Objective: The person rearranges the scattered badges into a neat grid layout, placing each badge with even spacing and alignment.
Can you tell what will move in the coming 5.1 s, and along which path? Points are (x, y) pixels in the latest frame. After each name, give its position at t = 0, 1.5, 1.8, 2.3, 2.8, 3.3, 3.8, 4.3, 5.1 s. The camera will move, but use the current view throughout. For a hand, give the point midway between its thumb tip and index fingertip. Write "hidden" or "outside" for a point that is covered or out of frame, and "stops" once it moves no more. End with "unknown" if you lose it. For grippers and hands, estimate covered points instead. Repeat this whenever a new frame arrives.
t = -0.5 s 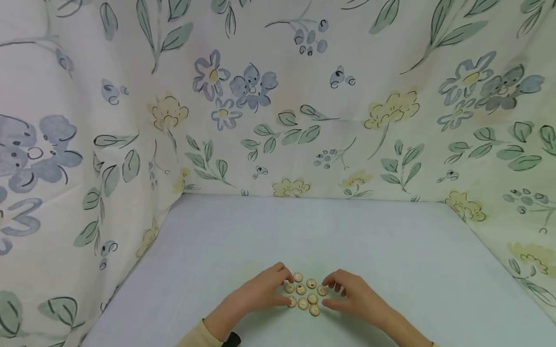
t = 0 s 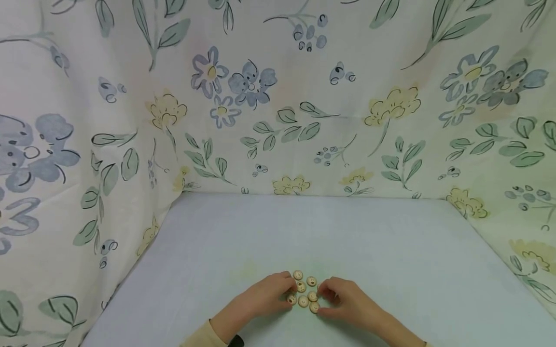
round wooden badge: (314, 307) (313, 308) (314, 300) (311, 261) (288, 226) (279, 212) stops
right hand: (317, 307) (312, 313) (313, 304) (310, 264) (288, 227) (280, 213) stops

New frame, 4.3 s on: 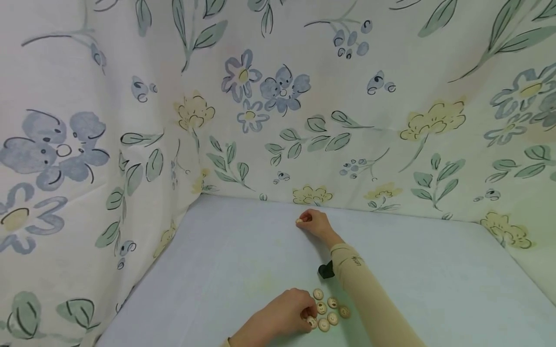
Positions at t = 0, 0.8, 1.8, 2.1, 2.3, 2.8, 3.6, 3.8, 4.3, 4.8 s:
right hand: (299, 223) (301, 223) (322, 255) (334, 276) (342, 292) (345, 313) stops

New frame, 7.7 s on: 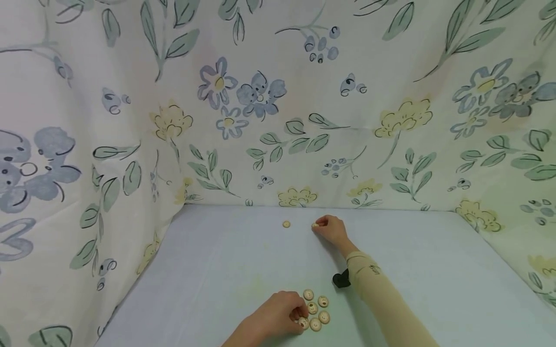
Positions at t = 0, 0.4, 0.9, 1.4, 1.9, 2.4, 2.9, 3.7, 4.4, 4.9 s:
right hand: (316, 227) (316, 228) (316, 227) (319, 228) (323, 253) (328, 294) (327, 316) (325, 321) stops

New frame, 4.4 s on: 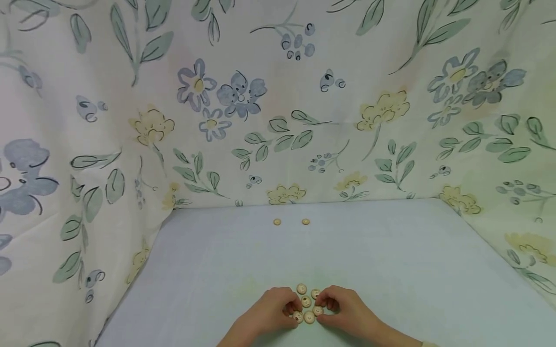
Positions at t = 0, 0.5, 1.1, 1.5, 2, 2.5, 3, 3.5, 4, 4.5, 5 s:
round wooden badge: (318, 310) (318, 310) (319, 308) (323, 287) (332, 254) (336, 228) (336, 222) stops
right hand: (316, 314) (317, 315) (318, 311) (323, 291) (332, 257) (337, 230) (338, 224) stops

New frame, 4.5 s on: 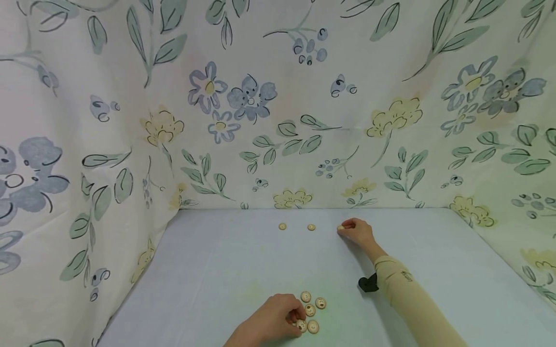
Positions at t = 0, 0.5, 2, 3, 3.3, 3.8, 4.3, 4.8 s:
round wooden badge: (313, 327) (313, 327) (313, 327) (313, 327) (312, 326) (314, 326) (315, 323) (314, 304)
right hand: (342, 230) (344, 231) (325, 304) (312, 330) (311, 330) (311, 330) (313, 327) (312, 307)

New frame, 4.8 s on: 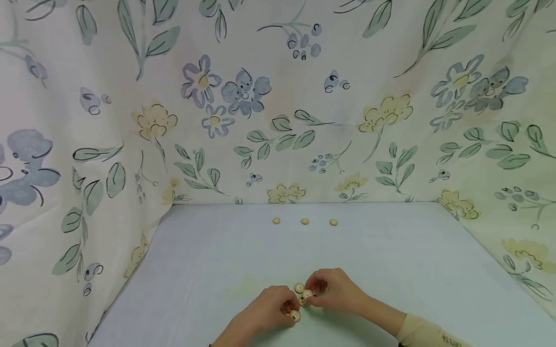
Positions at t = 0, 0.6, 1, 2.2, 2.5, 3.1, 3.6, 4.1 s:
round wooden badge: (308, 295) (296, 268) (288, 257) (274, 242) stops
right hand: (306, 298) (295, 272) (286, 260) (273, 244) (272, 243) (272, 243) (277, 246) (292, 254)

